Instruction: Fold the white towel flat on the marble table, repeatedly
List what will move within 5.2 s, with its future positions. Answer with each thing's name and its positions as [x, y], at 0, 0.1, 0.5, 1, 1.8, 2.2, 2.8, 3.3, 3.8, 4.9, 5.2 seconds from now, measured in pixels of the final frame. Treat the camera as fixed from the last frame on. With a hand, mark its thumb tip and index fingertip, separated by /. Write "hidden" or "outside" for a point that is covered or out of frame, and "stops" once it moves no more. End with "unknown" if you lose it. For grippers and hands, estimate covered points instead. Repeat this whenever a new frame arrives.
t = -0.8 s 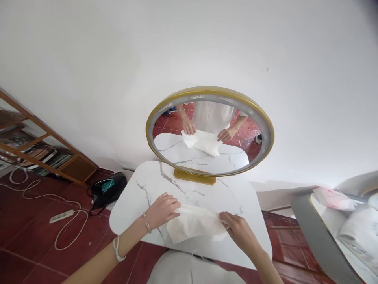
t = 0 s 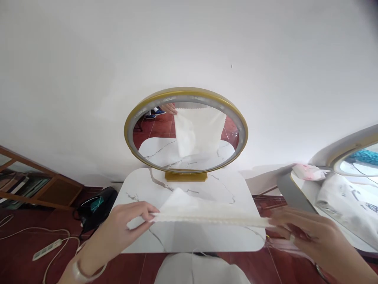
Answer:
white towel: [204, 213] [206, 217] [217, 211] [203, 218] [214, 206] [218, 201] [231, 200] [230, 223] [229, 195] [225, 215] [217, 212]
left hand: [150, 218]/[144, 227] [150, 226]/[144, 234] [180, 174]/[182, 170] [193, 195]/[194, 186] [203, 188]/[207, 179] [215, 183]/[210, 173] [232, 187]/[229, 175] [228, 211]/[228, 197] [227, 180]/[225, 171] [214, 197]/[214, 187] [205, 187]/[207, 189]
right hand: [279, 227]/[273, 226] [299, 242]/[283, 234] [248, 182]/[242, 176] [209, 193]/[210, 184] [216, 187]/[212, 178] [215, 180]/[214, 172] [232, 182]/[232, 174] [236, 213]/[235, 199] [234, 183]/[233, 175] [229, 194]/[233, 187] [225, 192]/[224, 190]

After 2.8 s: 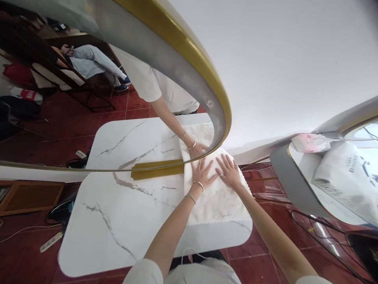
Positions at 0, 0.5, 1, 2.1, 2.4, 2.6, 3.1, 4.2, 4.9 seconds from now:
white towel: [215, 189] [212, 218] [213, 184] [207, 209] [198, 208] [187, 208] [150, 218] [105, 232] [143, 218]
left hand: [216, 174]/[213, 160] [211, 204]/[211, 188] [211, 166]/[208, 155] [195, 190]/[195, 178] [184, 180]/[187, 181] [171, 182]/[174, 172] [148, 187]/[147, 176] [93, 208]/[90, 199] [134, 190]/[129, 181]
right hand: [217, 169]/[217, 158] [220, 204]/[219, 190] [219, 169]/[218, 159] [213, 185]/[217, 175] [207, 184]/[207, 179] [194, 183]/[195, 175] [154, 186]/[152, 174] [92, 221]/[93, 203] [139, 202]/[135, 189]

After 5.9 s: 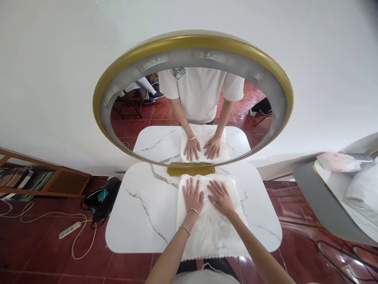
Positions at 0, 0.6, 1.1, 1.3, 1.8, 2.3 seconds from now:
white towel: [209, 218] [207, 228] [205, 229] [205, 232] [241, 159] [260, 118]
left hand: [201, 192]/[199, 180] [187, 196]/[185, 193] [191, 200]/[195, 200] [188, 197]/[195, 200] [223, 128]/[226, 141] [277, 95]/[285, 87]
right hand: [210, 196]/[207, 186] [215, 226]/[211, 214] [206, 206]/[203, 193] [210, 205]/[209, 206] [288, 159]/[284, 149] [255, 124]/[293, 112]

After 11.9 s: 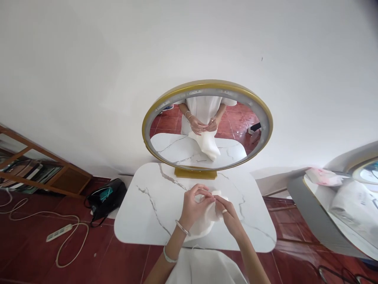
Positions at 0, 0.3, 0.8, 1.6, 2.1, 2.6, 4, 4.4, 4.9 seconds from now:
white towel: [205, 215] [208, 213] [229, 197] [223, 224] [212, 213] [219, 209] [240, 224] [239, 200] [244, 213]
left hand: [214, 198]/[208, 192] [214, 205]/[208, 197] [192, 209]/[193, 208] [184, 183]/[187, 184] [197, 188]/[196, 182] [210, 188]/[210, 179] [236, 209]/[235, 194] [236, 185]/[242, 179] [246, 232]/[243, 213]
right hand: [215, 202]/[207, 200] [218, 195]/[218, 198] [251, 179]/[251, 178] [269, 196]/[271, 197] [222, 193]/[224, 186] [229, 188]/[223, 182] [247, 218]/[247, 204] [245, 194]/[245, 184] [257, 217]/[258, 205]

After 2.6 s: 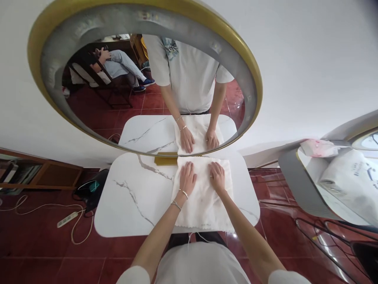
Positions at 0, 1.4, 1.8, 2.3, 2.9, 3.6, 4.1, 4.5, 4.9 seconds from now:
white towel: [203, 194] [224, 207] [225, 182] [229, 195] [224, 198] [182, 195] [156, 190] [144, 180] [136, 190]
left hand: [194, 174]/[194, 164] [221, 192]/[220, 178] [222, 167]/[230, 161] [229, 213]/[228, 196] [208, 171]/[209, 173] [181, 175]/[179, 164] [153, 172]/[150, 163] [139, 162]/[138, 154] [127, 175]/[123, 168]
right hand: [215, 172]/[209, 165] [231, 199]/[232, 186] [232, 175]/[232, 165] [241, 198]/[243, 186] [241, 184]/[245, 183] [188, 172]/[193, 165] [153, 173]/[156, 161] [142, 161]/[143, 153] [129, 178]/[129, 168]

